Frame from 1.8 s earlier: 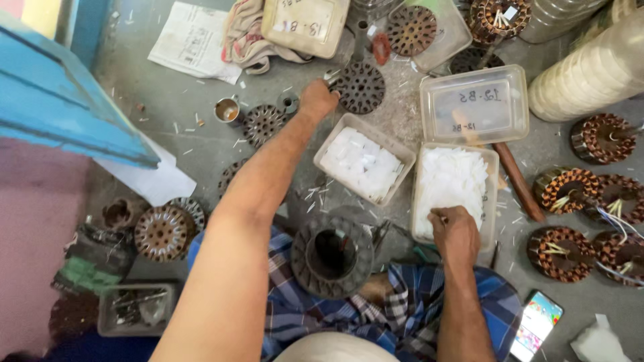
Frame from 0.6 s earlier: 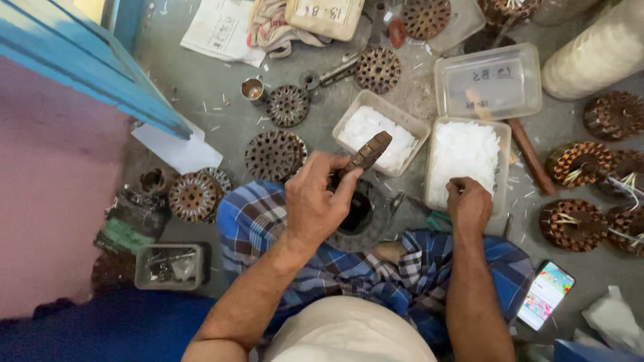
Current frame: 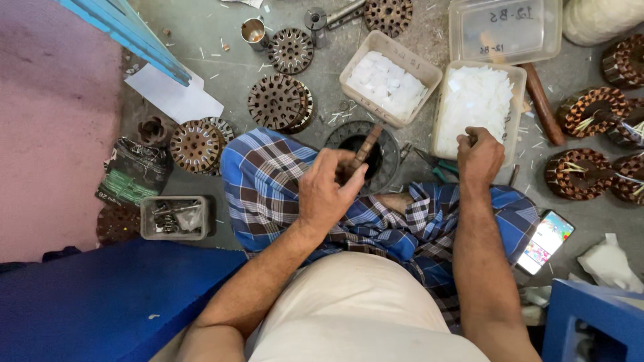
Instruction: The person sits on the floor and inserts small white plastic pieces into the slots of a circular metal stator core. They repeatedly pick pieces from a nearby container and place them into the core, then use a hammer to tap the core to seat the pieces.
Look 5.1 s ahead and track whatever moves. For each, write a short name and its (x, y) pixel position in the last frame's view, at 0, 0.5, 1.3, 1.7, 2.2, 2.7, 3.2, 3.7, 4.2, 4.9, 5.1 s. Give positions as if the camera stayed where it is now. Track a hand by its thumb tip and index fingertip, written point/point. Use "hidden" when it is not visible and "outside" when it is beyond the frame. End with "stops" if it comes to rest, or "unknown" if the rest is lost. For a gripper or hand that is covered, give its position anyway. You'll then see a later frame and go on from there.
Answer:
round slotted metal stator core: (365, 150) (365, 155) (370, 157) (370, 157) (367, 157) (390, 165) (410, 161) (421, 182) (409, 170) (401, 159) (399, 154)
small white plastic piece: hidden hidden (382, 205) (381, 222) (381, 198) (381, 169) hidden hidden hidden hidden hidden
left hand: (364, 168)/(350, 158) (371, 180)/(352, 158) (377, 211)/(378, 202) (380, 222)/(379, 218) (366, 184)/(355, 176) (380, 199)/(387, 188) (377, 179)/(381, 162) (380, 192)/(394, 170) (387, 180)/(400, 169) (365, 167)/(366, 136) (368, 167)/(374, 146)
right hand: (461, 137)/(470, 129) (465, 138)/(474, 128) (387, 213)/(389, 199) (387, 221)/(389, 218) (411, 183)/(415, 172) (419, 188)/(421, 171) (440, 186)/(445, 159) (440, 178)/(446, 159) (436, 193)/(444, 175) (430, 184)/(437, 173) (441, 181)/(443, 157)

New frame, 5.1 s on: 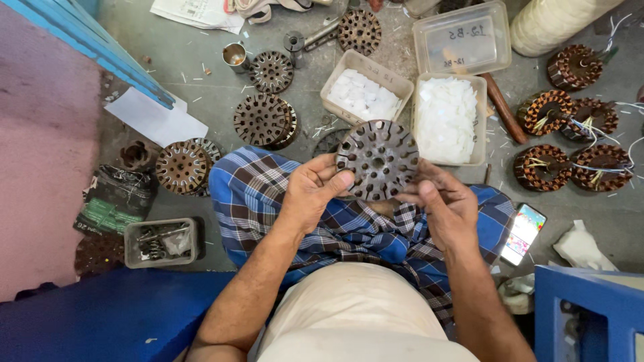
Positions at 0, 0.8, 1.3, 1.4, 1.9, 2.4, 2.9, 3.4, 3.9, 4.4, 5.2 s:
round slotted metal stator core: (377, 161) (389, 175) (390, 178) (382, 173) (340, 150) (339, 154) (345, 158) (345, 159) (352, 152) stops
small white plastic piece: hidden hidden hidden hidden hidden hidden hidden (459, 134) (376, 189) (363, 203) (360, 182)
left hand: (349, 175)/(354, 156) (357, 189)/(360, 164) (368, 195)/(368, 170) (362, 187)/(361, 161) (338, 161)/(329, 146) (340, 167)/(332, 153) (344, 176)/(336, 171) (347, 181)/(331, 176) (368, 195)/(365, 188) (359, 203)/(356, 200) (349, 179)/(344, 163)
right hand: (419, 183)/(418, 161) (409, 189)/(414, 176) (398, 191)/(402, 180) (391, 192)/(394, 178) (441, 144)/(446, 133) (435, 140)/(439, 136) (443, 132)/(446, 128) (448, 132)/(452, 124) (385, 192)/(387, 184) (368, 215)/(366, 193) (357, 170)/(360, 163)

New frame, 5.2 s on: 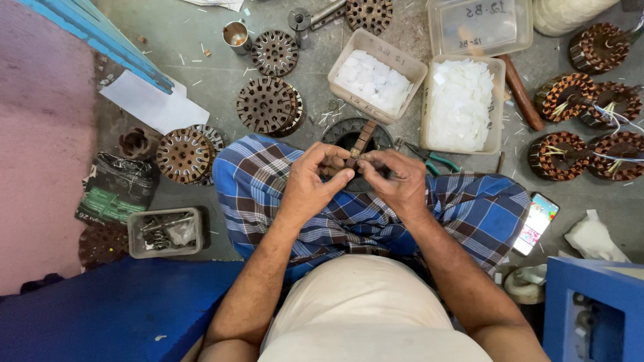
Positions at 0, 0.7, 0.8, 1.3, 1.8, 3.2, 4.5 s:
small white plastic piece: (363, 176) (360, 159) (361, 159) (356, 158) (351, 154) (359, 147) (362, 143)
left hand: (352, 173)/(348, 156) (349, 176)/(346, 151) (349, 171)/(348, 152) (347, 171)/(343, 156) (350, 175)/(344, 157) (357, 176)/(346, 158) (392, 195)/(401, 185)
right hand: (361, 163)/(364, 156) (368, 166)/(369, 153) (368, 163)/(367, 155) (359, 161)/(360, 155) (359, 167)/(361, 160) (451, 121)/(458, 113) (421, 200)/(425, 193)

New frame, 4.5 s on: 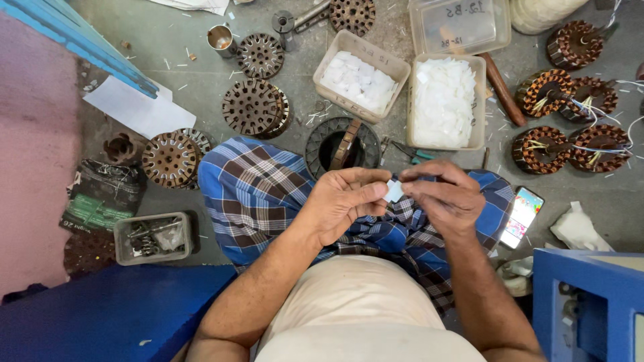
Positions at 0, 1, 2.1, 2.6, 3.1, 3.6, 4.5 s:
small white plastic piece: (393, 190) (361, 202) hidden (349, 157) (347, 156) stops
left hand: (378, 187)/(387, 177) (355, 198)/(354, 196) (340, 174)/(338, 154) (339, 175)/(337, 148) (338, 177)/(335, 154) (339, 177)/(333, 153) (345, 183)/(331, 154)
right hand: (407, 192)/(410, 184) (364, 200)/(366, 194) (351, 162)/(353, 154) (356, 167)/(359, 152) (350, 162)/(352, 156) (349, 160)/(353, 154) (361, 171)/(359, 156)

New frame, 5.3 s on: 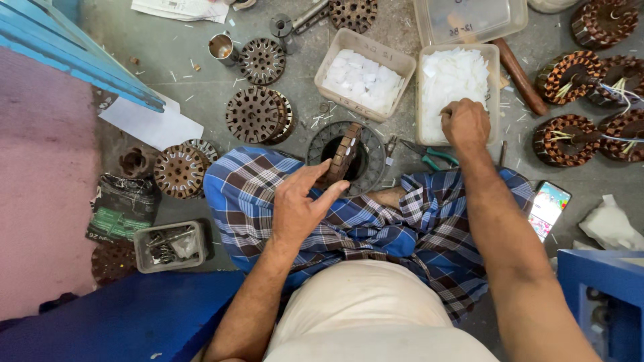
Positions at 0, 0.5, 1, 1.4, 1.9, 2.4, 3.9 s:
round slotted metal stator core: (342, 155) (344, 157) (341, 159) (345, 160) (353, 164) (366, 194) (375, 200)
small white plastic piece: (351, 143) (351, 146) (353, 143) (355, 147) (367, 156) hidden hidden
left hand: (344, 184)/(329, 162) (342, 184)/(331, 177) (343, 186)/(332, 177) (336, 181)/(322, 178) (338, 178)/(331, 167) (366, 205)/(353, 172) (376, 199)/(375, 181)
right hand: (442, 116)/(443, 111) (464, 113)/(469, 103) (465, 118)/(469, 112) (458, 128)/(465, 124) (409, 147)/(419, 120) (393, 192)/(392, 173) (402, 188)/(393, 170)

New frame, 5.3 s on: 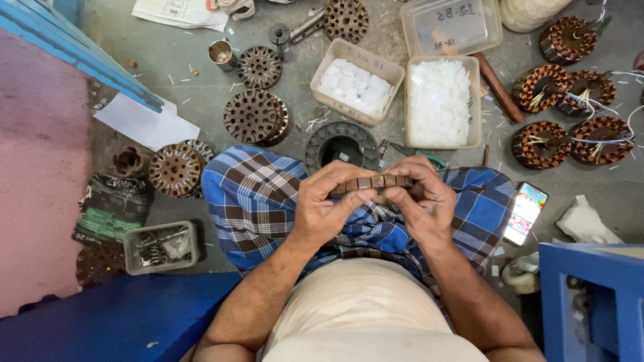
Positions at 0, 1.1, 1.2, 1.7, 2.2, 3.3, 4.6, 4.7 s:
round slotted metal stator core: (372, 184) (346, 152) (347, 147) (345, 140) (375, 151) (378, 167) (358, 165) (360, 171)
small white plastic piece: hidden (361, 162) (361, 156) (372, 149) (387, 133) (401, 143) hidden hidden
small white plastic piece: hidden (352, 170) (355, 168) (368, 161) (374, 131) (388, 135) (380, 147) (376, 146)
left hand: (371, 194)/(369, 175) (336, 158)/(329, 141) (338, 157)/(331, 140) (318, 141)/(317, 130) (341, 165)/(341, 155) (347, 186)/(340, 140) (360, 180)/(359, 150) (361, 182)/(361, 150)
right hand: (387, 190)/(392, 172) (415, 150)/(414, 134) (411, 154)/(409, 136) (401, 143)/(394, 127) (401, 147)/(402, 131) (412, 161)/(418, 148) (386, 158)/(390, 151) (389, 160)/(391, 152)

